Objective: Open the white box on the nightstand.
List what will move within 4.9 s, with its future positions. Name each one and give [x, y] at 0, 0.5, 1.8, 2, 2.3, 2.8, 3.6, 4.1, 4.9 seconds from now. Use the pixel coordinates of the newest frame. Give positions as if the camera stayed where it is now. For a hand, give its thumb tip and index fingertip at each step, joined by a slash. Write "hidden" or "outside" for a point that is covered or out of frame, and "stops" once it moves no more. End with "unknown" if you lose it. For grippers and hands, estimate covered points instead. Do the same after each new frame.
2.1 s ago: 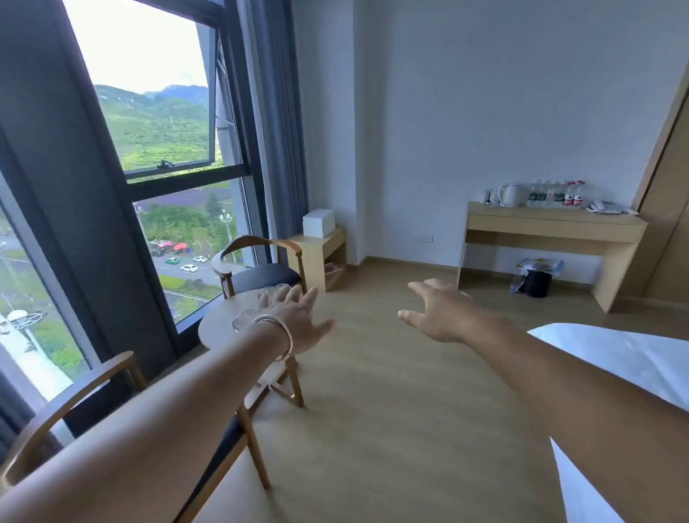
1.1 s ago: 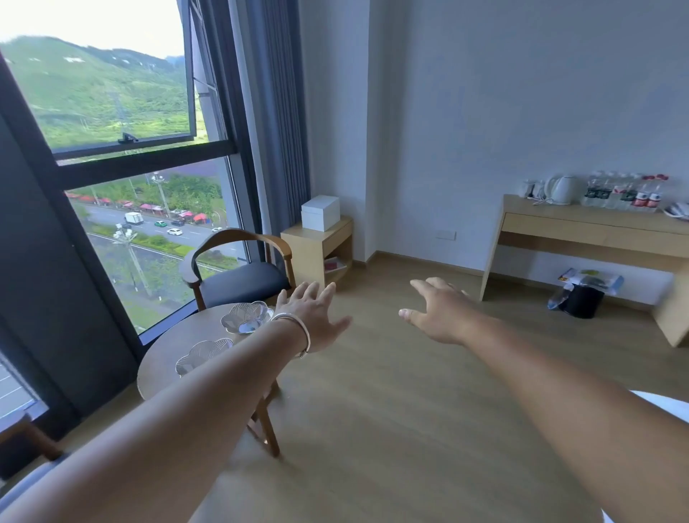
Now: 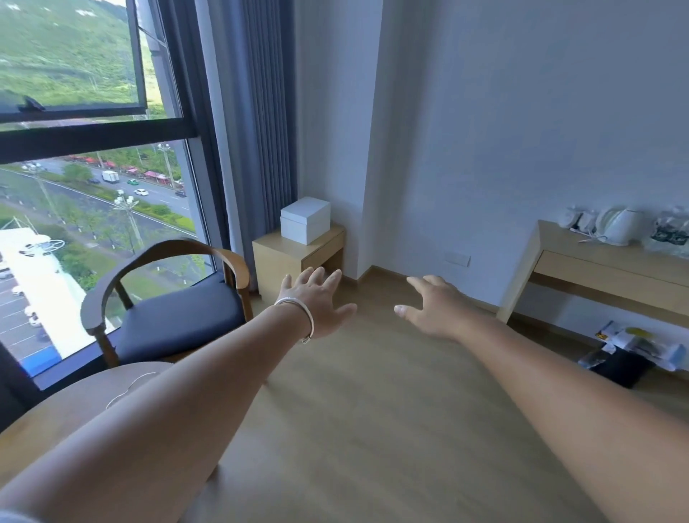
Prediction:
left hand: [354, 303]/[340, 267] [369, 250]/[357, 229] [370, 182]/[363, 174] [364, 181]/[357, 173] [358, 178]/[350, 169] [355, 167]/[346, 160] [310, 169]/[300, 164] [294, 180]/[282, 179] [298, 193]/[286, 196]
right hand: [396, 304]/[410, 275] [397, 245]/[405, 228] [390, 180]/[394, 173] [383, 179]/[386, 172] [375, 174]/[377, 168] [368, 162]/[368, 157] [323, 161]/[321, 157] [305, 174]/[302, 172] [305, 186]/[302, 185]

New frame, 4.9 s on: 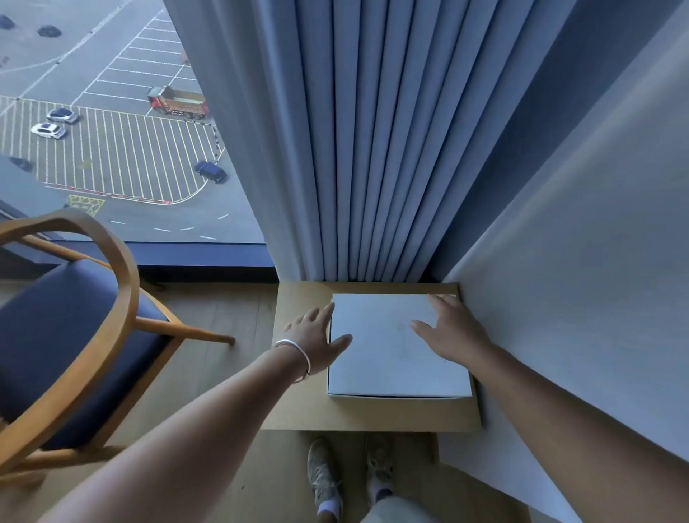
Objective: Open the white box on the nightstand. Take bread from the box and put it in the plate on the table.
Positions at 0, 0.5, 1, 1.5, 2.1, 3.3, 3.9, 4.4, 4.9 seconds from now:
white box lid: [396, 345] [396, 345] [396, 340] [327, 311] [252, 355] [275, 360] [289, 359] stops
left hand: [349, 334]/[331, 299] [354, 333]/[325, 322] [363, 333]/[345, 331] [294, 323]/[277, 329] [235, 386]/[228, 395] [279, 394]/[239, 400] [334, 292]/[306, 240] [378, 313]/[366, 257] [380, 358]/[379, 310]
right hand: [412, 318]/[431, 292] [426, 331]/[454, 306] [418, 334]/[454, 305] [345, 289]/[374, 246] [257, 321]/[262, 280] [287, 341]/[278, 301] [383, 294]/[400, 238] [422, 320]/[445, 269] [414, 342]/[428, 299]

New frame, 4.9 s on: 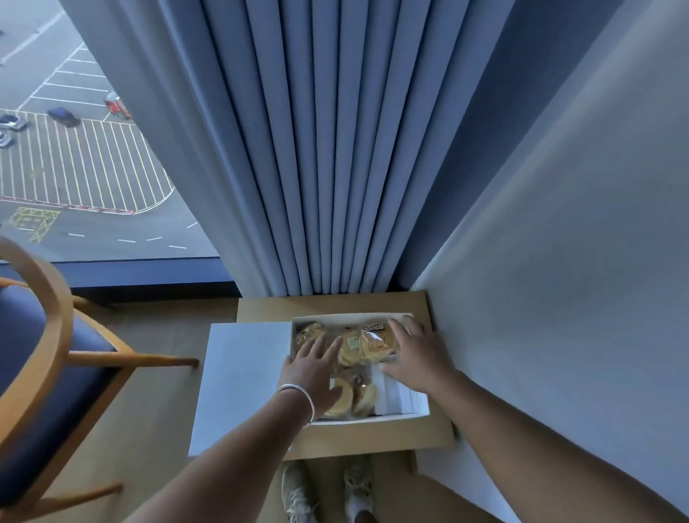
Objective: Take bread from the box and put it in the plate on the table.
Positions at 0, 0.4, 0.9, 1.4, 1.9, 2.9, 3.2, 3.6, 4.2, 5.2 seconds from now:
wrapped bread bun: [338, 397] [338, 397] [326, 380] [249, 297] [162, 279] outside hidden hidden hidden hidden
wrapped bread bun: [376, 342] [376, 342] [367, 343] [346, 259] [282, 234] outside hidden hidden hidden hidden
left hand: [342, 383]/[340, 330] [350, 407]/[355, 362] [347, 395]/[344, 365] [266, 319]/[258, 264] [191, 297]/[166, 234] unknown
right hand: [377, 363]/[392, 315] [375, 367]/[367, 324] [375, 360]/[371, 326] [354, 282]/[351, 229] [300, 255]/[281, 193] outside unknown

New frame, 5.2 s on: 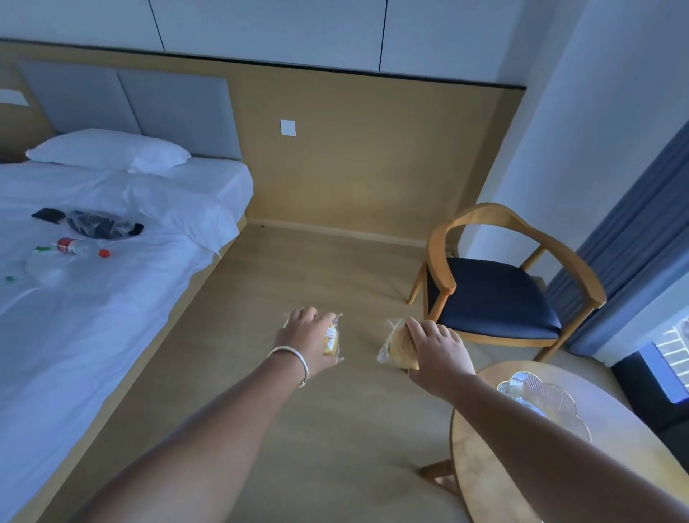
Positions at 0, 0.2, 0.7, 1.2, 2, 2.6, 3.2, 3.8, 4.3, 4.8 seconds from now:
wrapped bread bun: [328, 340] [340, 305] [400, 228] [506, 225] [656, 297] [590, 346] [532, 389] [555, 375] [555, 375] hidden
wrapped bread bun: [402, 346] [401, 320] [443, 249] [543, 264] [675, 383] [575, 406] [517, 417] [532, 421] [532, 421] hidden
left hand: [344, 356]/[335, 315] [352, 325]/[346, 289] [405, 248]/[402, 224] [504, 250]/[511, 228] [635, 335]/[679, 330] [560, 370]/[591, 370] [510, 400]/[534, 404] [546, 396]/[583, 400] outside outside
right hand: [408, 366]/[407, 313] [404, 338]/[407, 291] [446, 265]/[451, 231] [540, 278]/[560, 249] [657, 391]/outside [560, 407]/[604, 417] [513, 422]/[542, 424] [536, 412]/[584, 428] outside outside

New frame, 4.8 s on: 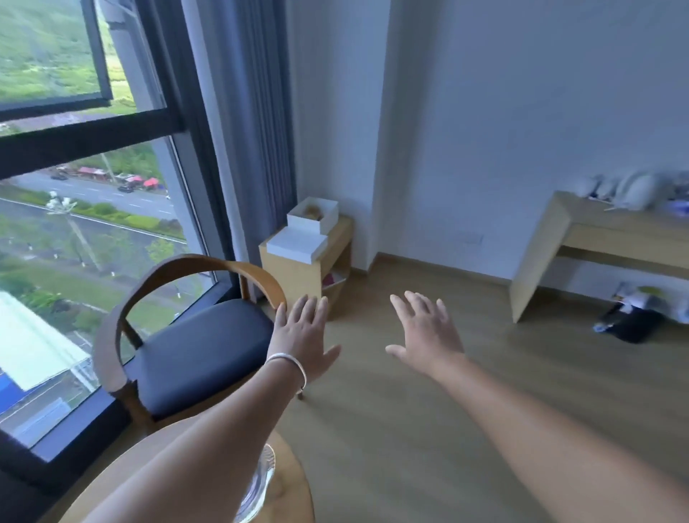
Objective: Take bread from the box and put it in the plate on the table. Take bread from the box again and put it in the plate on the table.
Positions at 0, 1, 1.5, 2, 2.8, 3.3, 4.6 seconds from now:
left hand: [342, 338]/[324, 291] [428, 298]/[416, 261] [408, 237]/[398, 213] [404, 207]/[395, 188] [399, 173]/[392, 159] [380, 158]/[374, 146] [310, 186]/[296, 182]
right hand: [383, 342]/[394, 290] [468, 310]/[481, 271] [442, 243]/[451, 217] [428, 212]/[435, 192] [419, 178]/[423, 164] [397, 160]/[398, 147] [320, 184]/[308, 177]

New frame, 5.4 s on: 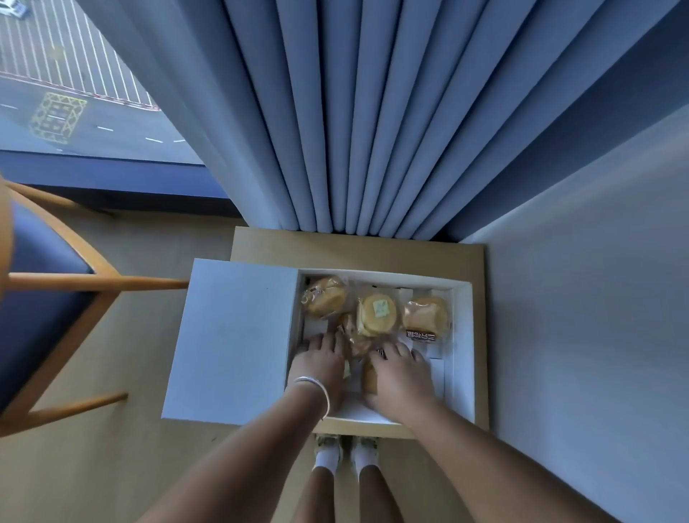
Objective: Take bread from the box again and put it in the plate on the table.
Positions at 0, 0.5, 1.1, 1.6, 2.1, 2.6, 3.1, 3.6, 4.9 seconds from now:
wrapped bread bun: [336, 369] [338, 363] outside hidden hidden hidden hidden hidden hidden
wrapped bread bun: [374, 377] [382, 374] [82, 313] outside hidden hidden hidden hidden hidden
left hand: [338, 372]/[335, 322] [336, 368]/[338, 313] outside unknown
right hand: [359, 392]/[370, 351] [378, 384]/[379, 360] [84, 337]/[96, 282] unknown

